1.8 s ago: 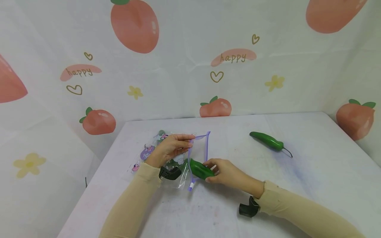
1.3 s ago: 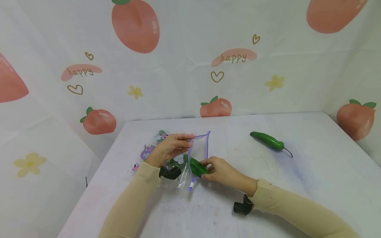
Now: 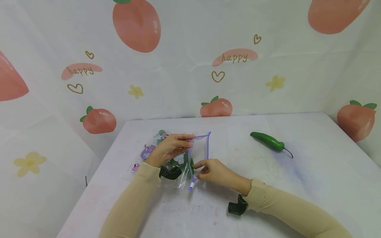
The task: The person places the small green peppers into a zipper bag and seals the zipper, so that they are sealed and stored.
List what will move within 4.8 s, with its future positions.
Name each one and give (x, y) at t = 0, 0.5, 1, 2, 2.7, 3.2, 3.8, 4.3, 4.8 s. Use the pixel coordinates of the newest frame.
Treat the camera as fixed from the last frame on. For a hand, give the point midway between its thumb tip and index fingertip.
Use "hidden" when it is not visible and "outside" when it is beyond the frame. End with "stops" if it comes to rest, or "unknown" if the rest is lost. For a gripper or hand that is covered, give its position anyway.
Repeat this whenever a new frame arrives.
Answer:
small green pepper: (268, 141) (268, 141) (268, 141) (268, 141) (268, 141) (268, 140) (268, 140) (265, 135) (259, 132)
right hand: (194, 174) (198, 169) (213, 143) (259, 120) (269, 137) (270, 141) (270, 141) (267, 137) (260, 135)

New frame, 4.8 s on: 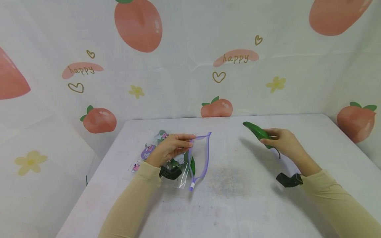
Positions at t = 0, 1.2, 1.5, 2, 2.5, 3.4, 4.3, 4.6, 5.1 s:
small green pepper: (260, 133) (235, 151) (229, 157) (223, 165) (220, 170) (213, 171) (202, 170) (199, 170) (196, 170)
right hand: (261, 136) (237, 154) (232, 161) (225, 169) (221, 174) (216, 174) (210, 172) (208, 173) (204, 171)

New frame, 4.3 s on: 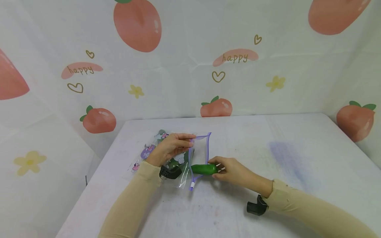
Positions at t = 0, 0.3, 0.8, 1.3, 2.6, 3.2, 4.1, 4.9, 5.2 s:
small green pepper: (201, 169) (199, 170) (196, 170) (191, 169) (187, 170) stops
right hand: (209, 172) (207, 173) (204, 171) (199, 167) (194, 165) (203, 155) (200, 196) (192, 186) (194, 180)

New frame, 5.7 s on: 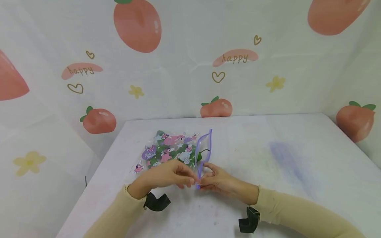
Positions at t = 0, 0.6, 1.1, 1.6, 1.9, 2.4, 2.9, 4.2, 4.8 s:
left hand: (194, 183) (195, 196) (195, 186) stops
right hand: (199, 174) (199, 173) (199, 173) (197, 175) (198, 173) (199, 165) (201, 156) (205, 145) (208, 138)

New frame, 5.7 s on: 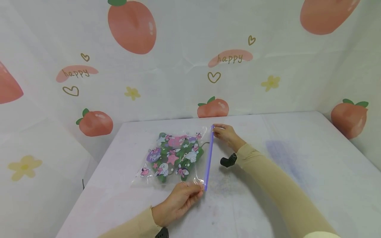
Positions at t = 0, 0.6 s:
left hand: (202, 188) (206, 198)
right hand: (212, 128) (213, 141)

